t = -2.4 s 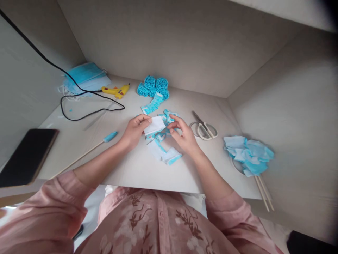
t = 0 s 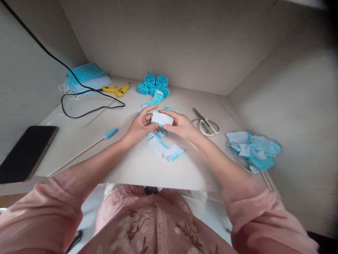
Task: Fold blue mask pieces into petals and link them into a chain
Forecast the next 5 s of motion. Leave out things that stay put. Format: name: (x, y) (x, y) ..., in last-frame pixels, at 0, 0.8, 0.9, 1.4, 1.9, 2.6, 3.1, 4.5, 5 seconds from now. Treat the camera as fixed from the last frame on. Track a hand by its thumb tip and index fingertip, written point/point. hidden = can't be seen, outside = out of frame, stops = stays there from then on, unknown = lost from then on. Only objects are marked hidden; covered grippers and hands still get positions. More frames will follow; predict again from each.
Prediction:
blue and white mask piece: (162, 119) (162, 121) (162, 122) (161, 121) (159, 121) (160, 121) (162, 119) (163, 131) (160, 131)
left hand: (162, 125)/(159, 107) (160, 121)/(160, 124) (161, 123)/(159, 126) (162, 122)/(158, 129) (162, 123)/(159, 126) (161, 124)/(159, 113) (164, 123)/(157, 129) (165, 126)/(161, 132) (162, 125)/(160, 129)
right hand: (162, 128)/(158, 113) (172, 122)/(171, 106) (168, 127)/(164, 112) (164, 130)/(162, 132) (162, 129)/(161, 130) (164, 125)/(164, 116) (163, 128)/(163, 122) (168, 127)/(167, 127) (165, 130)/(162, 128)

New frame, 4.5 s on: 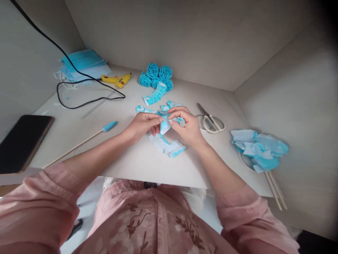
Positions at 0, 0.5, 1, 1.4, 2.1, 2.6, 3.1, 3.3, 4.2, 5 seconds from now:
right hand: (170, 121)/(169, 121) (167, 124)/(164, 121) (166, 120)/(168, 126) (163, 124)/(168, 130) (161, 128)/(171, 132) (163, 123)/(168, 131) (167, 121)/(167, 124) (168, 122)/(168, 125) unknown

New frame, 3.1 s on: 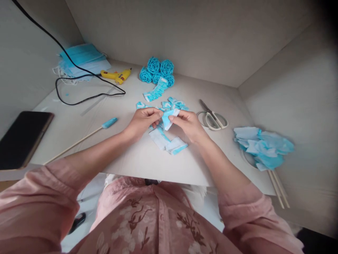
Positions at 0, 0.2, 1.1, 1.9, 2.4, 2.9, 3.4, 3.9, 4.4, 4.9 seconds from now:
left hand: (165, 114)/(162, 119) (167, 112)/(162, 123) (168, 117)/(163, 124) (172, 121)/(165, 124) (170, 119)/(162, 122) (169, 122)/(163, 124) (171, 122)/(166, 124) (171, 122)/(163, 125) stops

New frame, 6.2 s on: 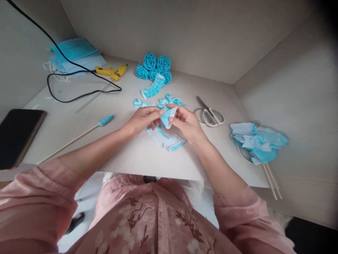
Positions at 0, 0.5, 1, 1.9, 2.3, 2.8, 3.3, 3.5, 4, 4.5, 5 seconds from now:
blue and white mask piece: (168, 116) (165, 120) (165, 121) (165, 121) (161, 117) (161, 113) (162, 114) (162, 113) stops
right hand: (167, 118)/(166, 107) (166, 117)/(167, 111) (166, 116)/(168, 115) (171, 116)/(163, 116) (168, 119)/(161, 110) (165, 119)/(159, 119) (165, 120)/(163, 117) (164, 120)/(163, 121) (162, 122)/(161, 122) (163, 119)/(168, 106) (165, 117)/(166, 105)

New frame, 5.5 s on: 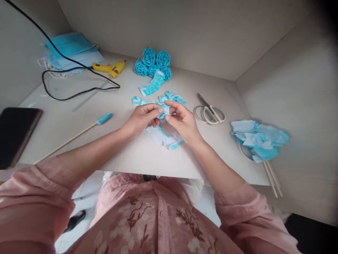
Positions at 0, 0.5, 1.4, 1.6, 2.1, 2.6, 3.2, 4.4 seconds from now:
blue and white mask piece: (164, 111) (164, 112) (164, 115) (164, 114) (164, 116) (162, 113) (164, 112) (190, 128)
white-handled scissors: (210, 109) (210, 109) (210, 109) (210, 109) (210, 109) (210, 109) (209, 108) (223, 93)
roll of thin white tape: (202, 113) (202, 113) (202, 113) (202, 113) (202, 113) (202, 113) (202, 113) (194, 113)
left hand: (168, 111)/(163, 115) (168, 114)/(164, 116) (168, 115)/(161, 116) (168, 116)/(161, 116) (166, 116)/(162, 116) (163, 114)/(159, 114) (163, 113)/(159, 114) (195, 126)/(183, 126)
right hand: (164, 116)/(163, 103) (164, 116)/(164, 102) (166, 121)/(163, 108) (170, 116)/(167, 111) (170, 115)/(170, 117) (192, 103)/(188, 104) (207, 112)/(212, 108) (214, 109)/(209, 90)

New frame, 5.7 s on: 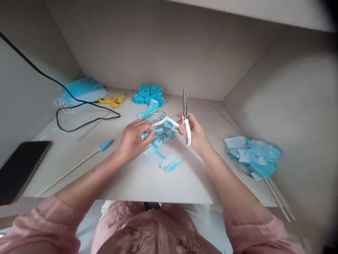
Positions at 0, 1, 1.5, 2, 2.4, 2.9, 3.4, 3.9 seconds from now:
blue and white mask piece: (152, 133) (155, 133) (155, 133) (153, 133) (147, 127) (155, 134) stops
white-handled scissors: (186, 120) (171, 129) (173, 128) (178, 124) (183, 122) (171, 127) (172, 128) (176, 125)
roll of thin white tape: (157, 119) (151, 121) (152, 121) (154, 121) (145, 117) (153, 122) (155, 123) (157, 123)
left hand: (152, 131)/(155, 134) (152, 132)/(155, 134) (151, 133)/(155, 135) (150, 132)/(153, 134) (146, 126)/(148, 128) (151, 133)/(154, 135) stops
right hand: (177, 124)/(178, 116) (166, 133)/(170, 122) (166, 133)/(169, 129) (169, 129)/(172, 123) (174, 126)/(174, 117) (166, 133)/(170, 120) (167, 133)/(168, 124) (169, 131)/(169, 127)

